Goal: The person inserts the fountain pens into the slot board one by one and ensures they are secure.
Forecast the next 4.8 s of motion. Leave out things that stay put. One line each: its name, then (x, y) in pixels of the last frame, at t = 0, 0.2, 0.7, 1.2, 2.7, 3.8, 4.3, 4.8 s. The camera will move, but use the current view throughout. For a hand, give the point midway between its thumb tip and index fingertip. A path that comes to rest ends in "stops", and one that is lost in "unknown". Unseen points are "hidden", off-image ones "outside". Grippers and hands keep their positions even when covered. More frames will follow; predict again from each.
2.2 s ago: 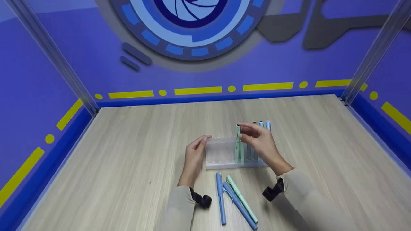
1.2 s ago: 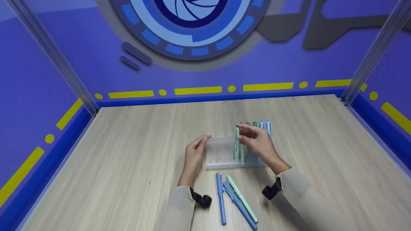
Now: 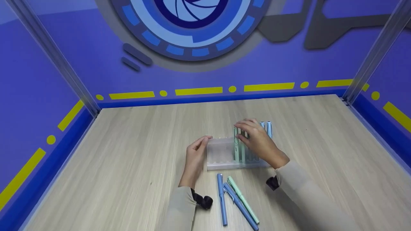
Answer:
right hand: (237, 133) (237, 132) (238, 132) (239, 131) (235, 169) (233, 183) stops

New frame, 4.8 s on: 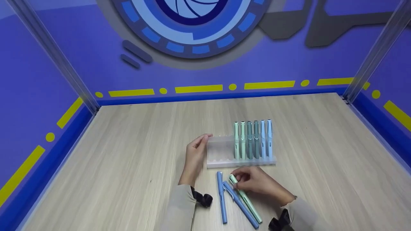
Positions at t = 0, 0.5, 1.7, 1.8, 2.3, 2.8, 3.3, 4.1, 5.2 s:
mint green fountain pen: (246, 199) (246, 197) (243, 186) (242, 183) (239, 173) (236, 162) (234, 154) (232, 145) (232, 144)
right hand: (235, 183) (236, 180) (236, 168) (236, 166) (235, 156) (235, 146) (235, 139) (236, 134) (235, 134)

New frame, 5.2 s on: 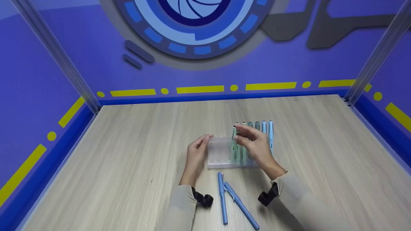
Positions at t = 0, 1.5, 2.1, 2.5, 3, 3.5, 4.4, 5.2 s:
right hand: (236, 134) (233, 135) (232, 134) (232, 132) (231, 131) (232, 131) (230, 141) (230, 176)

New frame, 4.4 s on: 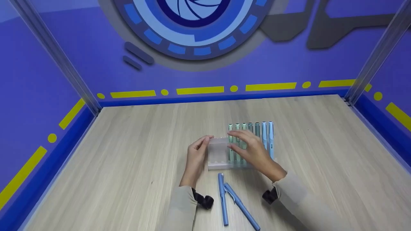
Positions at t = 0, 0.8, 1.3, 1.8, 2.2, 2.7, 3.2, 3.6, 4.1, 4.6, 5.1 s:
blue fountain pen: (242, 207) (242, 207) (242, 207) (242, 207) (243, 207) (244, 206) (245, 204) (245, 202) (242, 195) (239, 187) (235, 178)
right hand: (230, 142) (230, 177) (230, 189) (228, 192) (228, 192) (229, 191) (231, 189) (232, 185) (232, 178) (231, 169) (230, 160)

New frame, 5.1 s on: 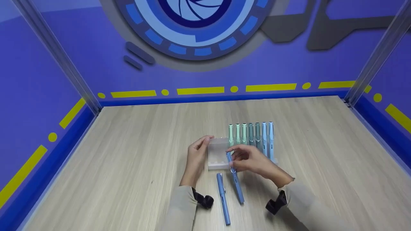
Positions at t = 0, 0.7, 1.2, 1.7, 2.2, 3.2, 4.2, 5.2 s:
blue fountain pen: (235, 178) (232, 166) (229, 160) (228, 153) (228, 146) stops
right hand: (230, 160) (230, 149) (228, 144) (228, 138) (231, 133) (230, 133) (228, 136) (227, 136)

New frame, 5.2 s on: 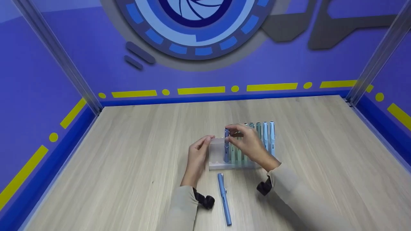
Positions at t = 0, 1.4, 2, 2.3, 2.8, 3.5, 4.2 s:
right hand: (228, 136) (226, 133) (226, 132) (226, 132) (228, 133) (226, 158) (224, 181)

